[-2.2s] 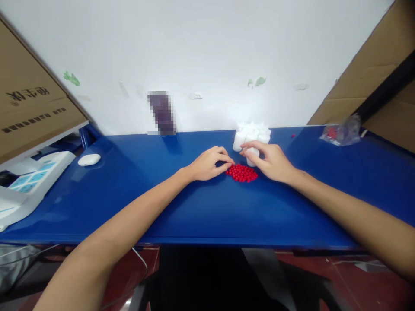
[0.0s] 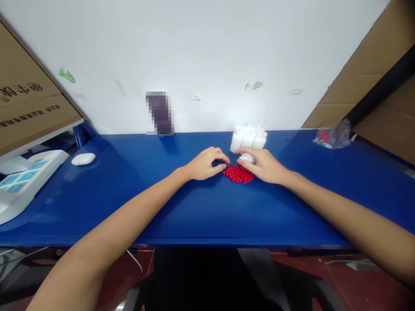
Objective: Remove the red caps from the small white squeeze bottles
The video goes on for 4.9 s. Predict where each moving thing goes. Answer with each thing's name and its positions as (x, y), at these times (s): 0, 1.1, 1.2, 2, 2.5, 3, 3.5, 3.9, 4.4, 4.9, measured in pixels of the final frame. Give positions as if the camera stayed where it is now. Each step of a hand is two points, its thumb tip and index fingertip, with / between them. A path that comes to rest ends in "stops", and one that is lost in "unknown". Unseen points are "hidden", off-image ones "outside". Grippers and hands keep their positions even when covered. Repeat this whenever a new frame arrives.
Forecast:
small white squeeze bottle: (246, 159) (247, 158) (247, 157) (249, 162) (251, 163) (243, 156) (236, 149) (230, 144) (217, 155) (216, 154)
small white squeeze bottle: hidden hidden hidden hidden hidden hidden hidden (254, 155) (253, 162) (235, 149)
small red cap: hidden (228, 165) (229, 158) (242, 161) hidden hidden hidden (221, 142) (214, 150) hidden
left hand: (226, 166)/(231, 165) (228, 165)/(230, 164) (229, 160)/(232, 159) (240, 163)/(245, 162) (239, 164)/(245, 164) (241, 165)/(246, 164) (239, 163)/(244, 162) (225, 145)/(223, 144) (215, 154)/(217, 151) (219, 141)/(217, 138)
right hand: (239, 160)/(233, 155) (240, 158)/(234, 154) (240, 157)/(237, 158) (236, 164)/(242, 163) (238, 162)/(248, 168) (238, 160)/(242, 169) (236, 158)/(238, 165) (237, 157)/(240, 153) (239, 161)/(246, 168) (219, 152)/(233, 157)

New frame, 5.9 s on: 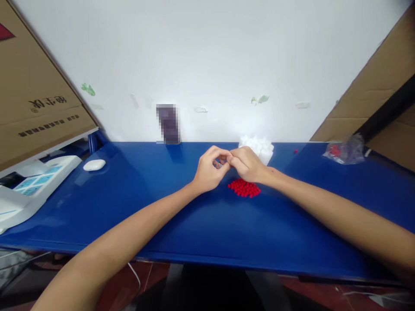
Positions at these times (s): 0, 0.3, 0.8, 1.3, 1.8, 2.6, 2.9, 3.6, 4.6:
small red cap: (223, 155) (219, 153) (214, 151) hidden hidden hidden hidden hidden hidden
left hand: (230, 162)/(232, 160) (232, 162)/(232, 160) (222, 152)/(219, 151) (222, 162)/(224, 160) (232, 188)/(225, 185) (231, 187)/(226, 185) (232, 188)/(226, 185) (231, 188)/(224, 187) (232, 186)/(221, 189)
right hand: (228, 159)/(235, 167) (226, 158)/(228, 161) (255, 158)/(258, 169) (257, 159)/(251, 170) (248, 161)/(241, 167) (245, 164)/(238, 168) (245, 165)/(238, 169) (243, 166)/(237, 171) (242, 168)/(238, 173)

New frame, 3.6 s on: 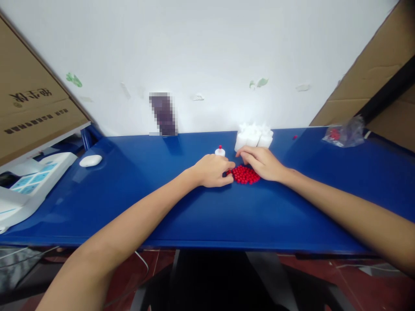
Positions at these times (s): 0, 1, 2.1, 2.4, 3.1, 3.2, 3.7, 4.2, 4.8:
small white squeeze bottle: hidden hidden hidden hidden hidden (261, 152) (266, 152) (263, 167) (260, 172)
left hand: (231, 176)/(224, 176) (231, 174)/(220, 178) (246, 175)/(237, 171) (246, 175)/(240, 171) (220, 137)/(211, 152) (222, 140)/(213, 154) (224, 142)/(216, 155) (246, 164)/(242, 167) (251, 162)/(237, 177)
right hand: (242, 154)/(236, 159) (241, 155)/(237, 161) (242, 171)/(237, 166) (244, 172)/(231, 164) (247, 154)/(248, 154) (249, 154)/(246, 152) (254, 149)/(253, 153) (254, 153)/(259, 160) (251, 160)/(248, 160)

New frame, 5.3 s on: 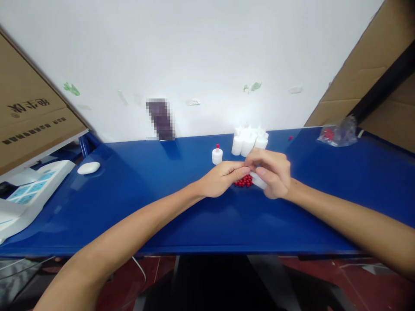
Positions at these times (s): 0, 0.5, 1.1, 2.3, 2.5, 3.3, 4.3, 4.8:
small white squeeze bottle: (258, 180) (252, 169) (218, 142) hidden hidden hidden hidden hidden
small red cap: hidden hidden hidden (238, 154) hidden hidden (237, 164) (244, 152)
left hand: (254, 169)/(241, 182) (251, 162)/(236, 175) (215, 135)/(207, 150) (243, 159)/(241, 156) (242, 162)/(242, 160) (240, 168)/(245, 167) (239, 168)/(240, 165) (236, 170)/(245, 163)
right hand: (257, 169)/(249, 172) (246, 161)/(243, 157) (242, 149)/(243, 158) (241, 152)/(246, 165) (235, 161)/(241, 166) (231, 167)/(241, 167) (235, 169)/(244, 169) (239, 165)/(247, 170)

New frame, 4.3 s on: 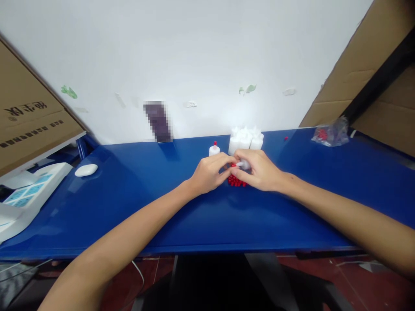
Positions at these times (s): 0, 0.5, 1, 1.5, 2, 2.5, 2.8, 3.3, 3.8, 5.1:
small white squeeze bottle: (214, 151) (214, 151) (214, 151) (214, 154) (202, 146) (199, 147) (199, 148) (201, 151) (200, 144) (200, 144)
small white squeeze bottle: (244, 165) (246, 164) (250, 150) (217, 144) hidden hidden hidden hidden hidden hidden
small white squeeze bottle: hidden hidden hidden hidden (254, 149) (254, 149) (255, 152) (254, 154) (254, 154) (251, 156)
small red cap: (215, 143) (215, 143) (215, 143) (207, 138) (201, 134) (197, 132) (195, 134) (190, 134) (199, 130) (199, 130)
small red cap: (233, 164) (240, 152) (247, 141) (219, 136) hidden hidden hidden hidden hidden hidden
left hand: (235, 168)/(237, 165) (232, 170)/(241, 163) (213, 148)/(213, 139) (221, 158)/(215, 141) (210, 152)/(206, 143) (203, 144)/(196, 134) (199, 138)/(200, 133) (207, 150)/(212, 150) (195, 141)/(189, 129) (222, 162)/(205, 170)
right hand: (231, 170)/(240, 169) (235, 165)/(243, 170) (245, 145)/(245, 151) (217, 140)/(216, 141) (252, 137)/(249, 134) (259, 146)/(257, 140) (259, 146)/(259, 145) (256, 147)/(257, 147) (256, 148)/(256, 148) (252, 150)/(249, 149)

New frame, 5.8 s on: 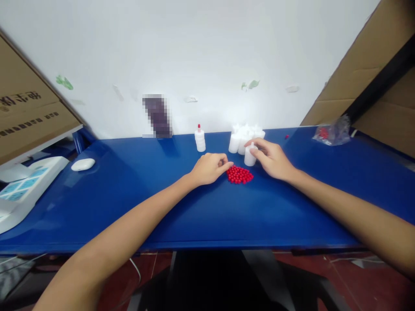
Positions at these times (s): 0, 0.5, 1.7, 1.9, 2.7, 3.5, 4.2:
left hand: (234, 164)/(226, 170) (234, 167)/(224, 171) (228, 167)/(224, 171) (227, 165)/(224, 169) (226, 174)/(218, 173) stops

